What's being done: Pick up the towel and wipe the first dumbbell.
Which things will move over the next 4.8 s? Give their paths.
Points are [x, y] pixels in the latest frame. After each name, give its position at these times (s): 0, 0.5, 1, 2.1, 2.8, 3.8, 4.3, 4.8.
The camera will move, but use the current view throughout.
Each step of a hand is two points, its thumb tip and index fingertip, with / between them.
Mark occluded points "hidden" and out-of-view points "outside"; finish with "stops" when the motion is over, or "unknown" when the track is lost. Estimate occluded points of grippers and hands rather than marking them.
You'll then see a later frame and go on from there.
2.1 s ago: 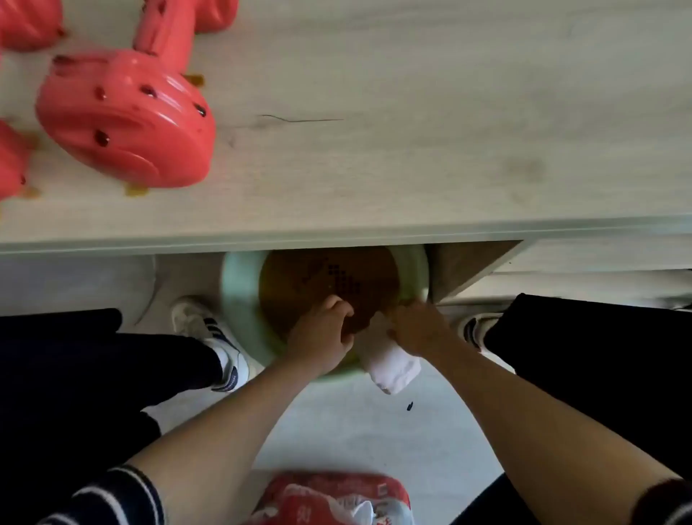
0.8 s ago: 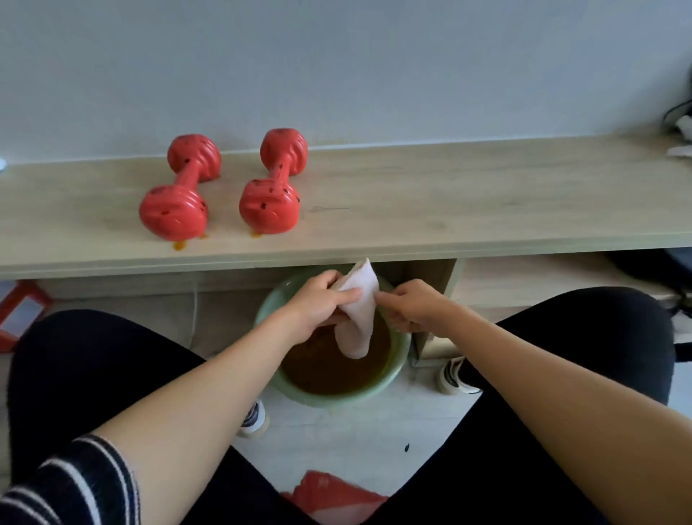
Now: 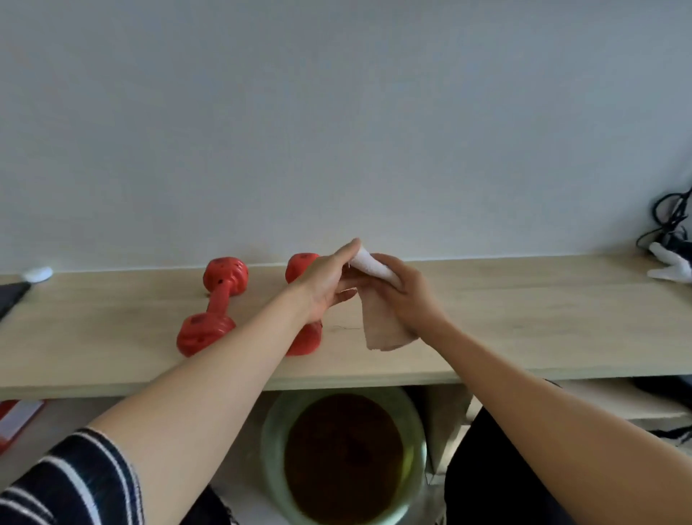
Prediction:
pale pink towel: [381, 303] [359, 295] [294, 264] [318, 313] [331, 297] [320, 281] stops
red dumbbell: [304, 303] [302, 301] [305, 299] [308, 298] [324, 293] stops
left hand: [362, 243]/[371, 259] [328, 310]/[290, 319] [318, 322]/[290, 318] [315, 321]/[291, 319] [313, 328]/[291, 304] [316, 319]/[297, 315] [318, 317]/[296, 316] [317, 319]/[292, 296]
right hand: [373, 278]/[365, 259] [352, 266]/[355, 264] [306, 267]/[303, 260] [320, 318]/[300, 314] [335, 287]/[310, 287] [332, 280]/[314, 280] [327, 294]/[316, 292] [336, 279]/[318, 274]

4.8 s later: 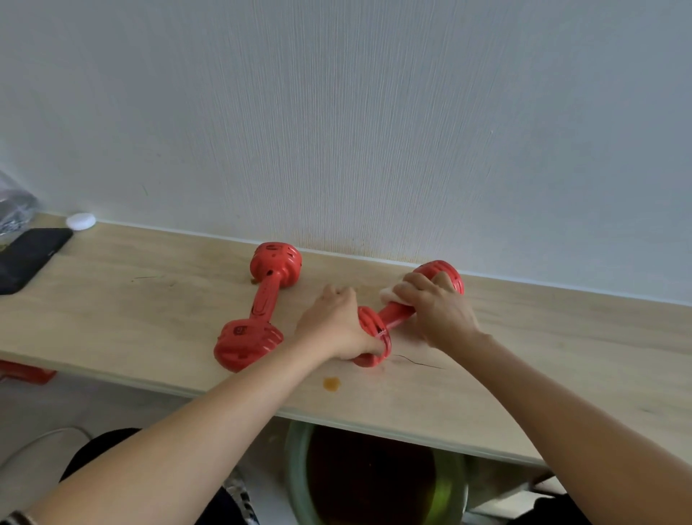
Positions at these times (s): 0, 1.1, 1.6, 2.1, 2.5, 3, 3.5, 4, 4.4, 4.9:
pale pink towel: [391, 296] [389, 292] [378, 303] [379, 302] [386, 297] [380, 318] [374, 329] [362, 315] [387, 317] [378, 341]
red dumbbell: [398, 313] [388, 312] [383, 310] [379, 309] [379, 311] [375, 310] [376, 317] [376, 317] [375, 316] [381, 321]
left hand: [385, 352]/[353, 310] [381, 354]/[349, 333] [360, 357]/[341, 320] [368, 357]/[342, 324] [371, 357]/[343, 329] [363, 361]/[336, 331] [371, 364]/[338, 337] [369, 365]/[338, 348] [368, 362]/[335, 334] [374, 364]/[346, 350]
right hand: [412, 300]/[390, 287] [404, 310]/[385, 297] [390, 316]/[363, 304] [374, 319]/[366, 304] [395, 321]/[371, 295] [376, 326]/[361, 311] [372, 338]/[359, 319] [362, 348]/[352, 327] [397, 312]/[370, 294] [377, 347]/[347, 326]

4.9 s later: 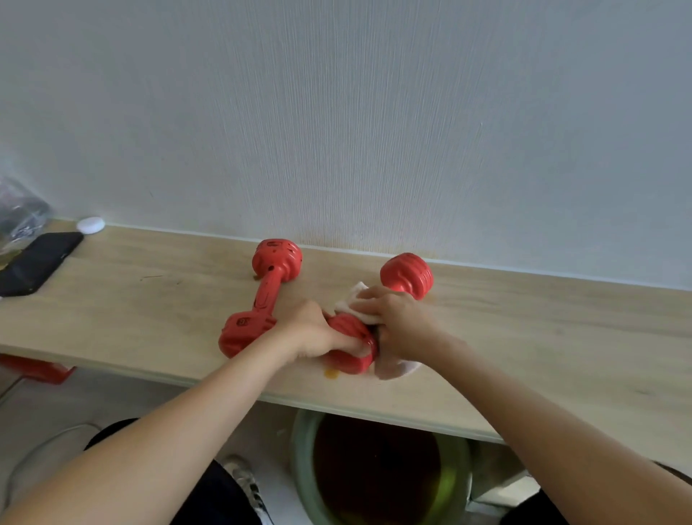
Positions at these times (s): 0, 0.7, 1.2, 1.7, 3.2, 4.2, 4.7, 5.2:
pale pink towel: [376, 330] [389, 307] [372, 330] [370, 327] [381, 303] [415, 319] [460, 319] [467, 319]
red dumbbell: [377, 310] [375, 309] [375, 305] [370, 305] [361, 300] [373, 306] [372, 308] [366, 297]
left hand: [371, 351]/[345, 339] [371, 344]/[344, 337] [372, 354]/[355, 324] [368, 346]/[337, 330] [358, 343]/[327, 322] [382, 344]/[340, 316] [408, 296]/[400, 299] [392, 280]/[397, 279]
right hand: [375, 336]/[346, 316] [398, 305]/[371, 296] [373, 331]/[346, 309] [373, 328]/[343, 305] [385, 298]/[358, 276] [413, 292]/[390, 283] [455, 292]/[444, 283] [456, 280]/[450, 278]

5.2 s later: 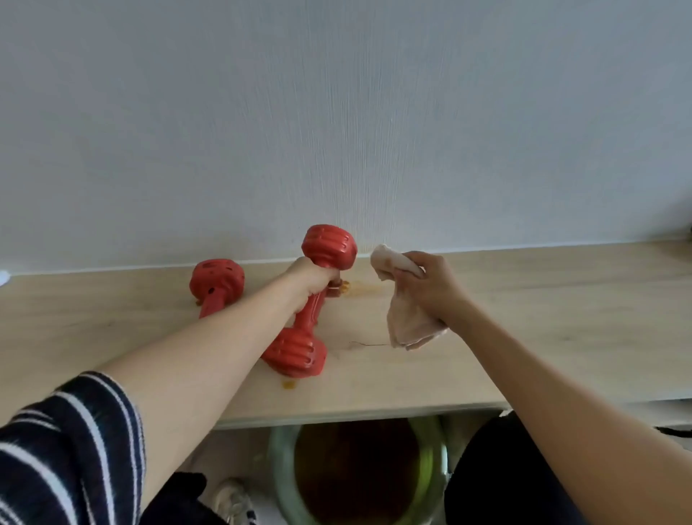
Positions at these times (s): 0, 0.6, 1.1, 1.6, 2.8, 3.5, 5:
pale pink towel: [408, 304] [384, 311] [365, 267] [336, 259] [339, 264] [350, 268] [347, 279]
red dumbbell: [313, 302] [296, 329] [310, 290] [313, 288] [320, 290] [321, 295] [311, 294]
left hand: [335, 280]/[339, 279] [320, 288]/[316, 282] [312, 253]/[316, 252] [318, 247]/[324, 255] [328, 255]/[332, 258] [335, 261]/[340, 268] [328, 252]/[331, 257]
right hand: [392, 270]/[387, 269] [367, 260]/[355, 261] [366, 228]/[354, 227] [318, 236]/[315, 215] [337, 243]/[320, 224] [352, 226]/[333, 209] [344, 238]/[337, 235]

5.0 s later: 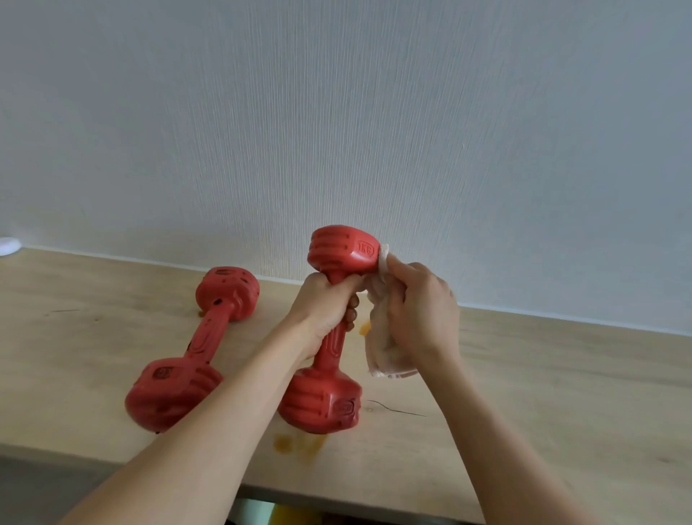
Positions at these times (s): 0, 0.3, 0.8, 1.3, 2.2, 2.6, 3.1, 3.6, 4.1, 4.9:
pale pink towel: [382, 319] [385, 315] [386, 312] [378, 308] [397, 305] [412, 319] [384, 317] [384, 311] [376, 317] [377, 314]
left hand: [365, 281]/[367, 288] [359, 282]/[364, 286] [358, 286]/[359, 288] [360, 291]/[362, 296] [371, 300]/[368, 304] [386, 296]/[379, 304] [348, 281]/[352, 290] [348, 284]/[352, 297] stops
right hand: [388, 268]/[379, 264] [393, 277]/[378, 261] [377, 256]/[374, 267] [388, 264]/[366, 245] [404, 249]/[386, 242] [410, 259]/[395, 260] [384, 252]/[369, 249] [395, 262]/[384, 249] [388, 279]/[373, 255] [386, 283]/[384, 267]

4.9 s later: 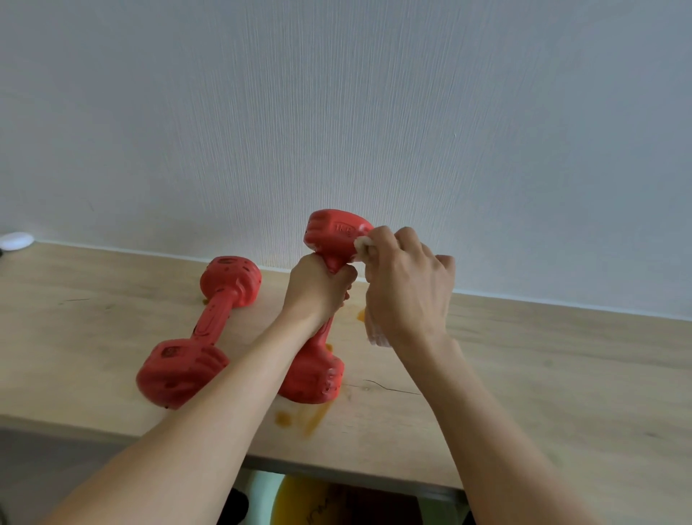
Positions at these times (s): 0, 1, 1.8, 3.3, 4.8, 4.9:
left hand: [343, 272]/[349, 284] [345, 273]/[348, 287] [348, 274]/[351, 288] [359, 278]/[355, 292] [351, 269]/[351, 281] [349, 268]/[349, 282]
right hand: [380, 268]/[378, 253] [395, 239]/[390, 242] [396, 253]/[387, 250] [400, 249]/[396, 247] [401, 251]/[383, 255] [398, 246]/[382, 250]

